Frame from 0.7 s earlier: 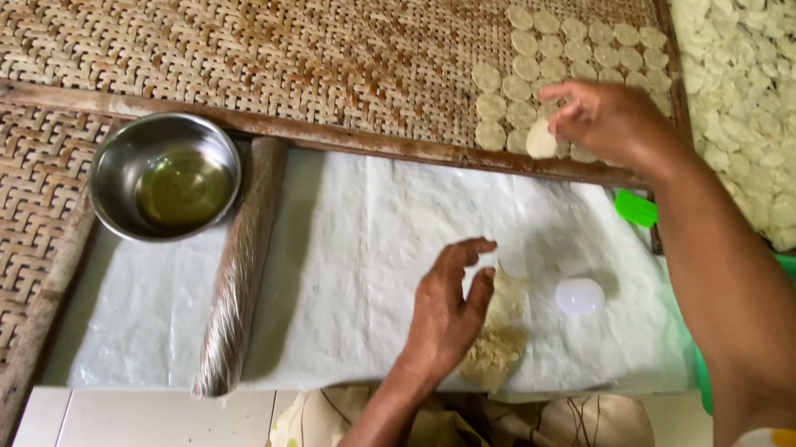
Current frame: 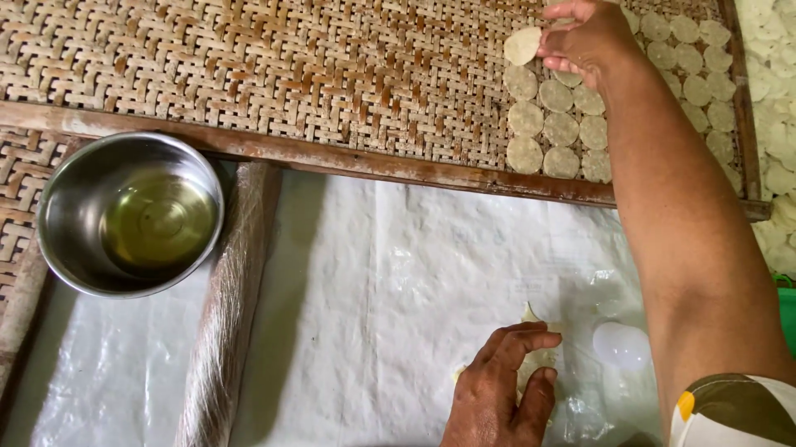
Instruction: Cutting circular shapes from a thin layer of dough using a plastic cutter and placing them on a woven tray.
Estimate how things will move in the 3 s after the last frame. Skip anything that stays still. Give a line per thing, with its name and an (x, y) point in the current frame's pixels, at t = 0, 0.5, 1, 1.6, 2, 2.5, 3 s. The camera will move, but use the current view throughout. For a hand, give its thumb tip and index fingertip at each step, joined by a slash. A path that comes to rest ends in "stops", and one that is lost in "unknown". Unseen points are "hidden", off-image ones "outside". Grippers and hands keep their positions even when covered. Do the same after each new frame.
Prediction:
left hand: (542, 384)/(555, 351) (538, 381)/(552, 349) (538, 376)/(553, 346) (535, 377)/(549, 345) (535, 376)/(548, 342) (524, 366)/(536, 334) (439, 317)/(434, 277)
right hand: (543, 41)/(546, 15) (557, 54)/(558, 30) (547, 35)/(555, 30) (551, 52)/(550, 47) (551, 53)/(547, 55) unknown

